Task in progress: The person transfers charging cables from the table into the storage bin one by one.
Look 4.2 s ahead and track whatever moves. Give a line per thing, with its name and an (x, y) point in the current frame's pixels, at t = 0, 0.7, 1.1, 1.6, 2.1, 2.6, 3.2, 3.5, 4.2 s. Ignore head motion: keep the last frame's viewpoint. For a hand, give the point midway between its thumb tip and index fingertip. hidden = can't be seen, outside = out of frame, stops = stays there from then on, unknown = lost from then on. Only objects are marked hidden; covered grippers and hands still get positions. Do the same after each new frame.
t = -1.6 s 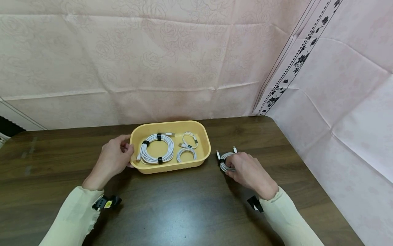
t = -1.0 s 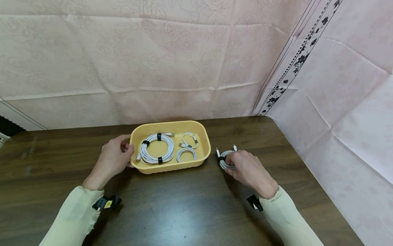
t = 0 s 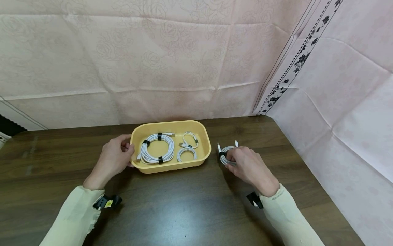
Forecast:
coiled white charging cable with black strap: (229, 155) (229, 153) (229, 152) (229, 151) (227, 149) (226, 148) (225, 146) stops
right hand: (227, 167) (228, 164) (228, 163) (226, 162) (227, 160) (226, 159) (223, 158) stops

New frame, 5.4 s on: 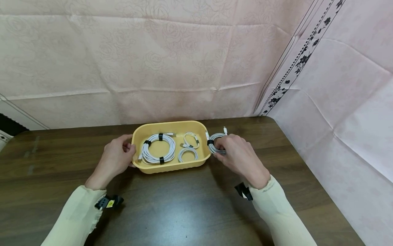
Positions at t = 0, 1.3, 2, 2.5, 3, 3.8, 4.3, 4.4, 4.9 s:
coiled white charging cable with black strap: (217, 143) (213, 143) (209, 142) (207, 141) (204, 141) (199, 141) (198, 141) (197, 141) (194, 141)
right hand: (214, 155) (209, 154) (206, 154) (204, 153) (202, 153) (197, 154) (196, 153) (195, 153) (192, 153)

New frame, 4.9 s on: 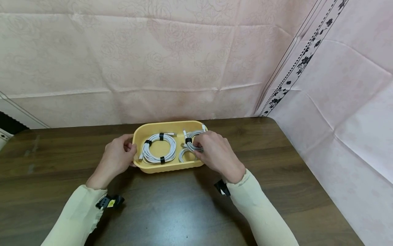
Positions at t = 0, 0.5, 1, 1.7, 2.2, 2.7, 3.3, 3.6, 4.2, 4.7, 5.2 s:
coiled white charging cable with black strap: (195, 141) (192, 140) (190, 141) (185, 141) (182, 140) (181, 139) (177, 139) (175, 138) (171, 138) (168, 138) (164, 138)
right hand: (193, 153) (190, 152) (187, 153) (185, 153) (181, 152) (180, 152) (177, 151) (174, 151) (171, 151) (169, 151) (166, 151)

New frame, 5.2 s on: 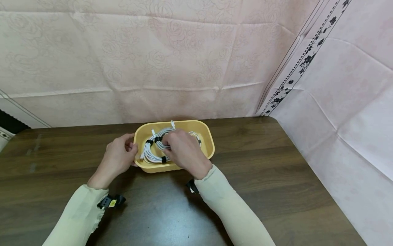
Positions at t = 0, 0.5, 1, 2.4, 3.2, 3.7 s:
coiled white charging cable with black strap: (165, 138) (162, 139) (159, 140) (159, 144) stops
right hand: (167, 151) (163, 152) (161, 153) (160, 158) stops

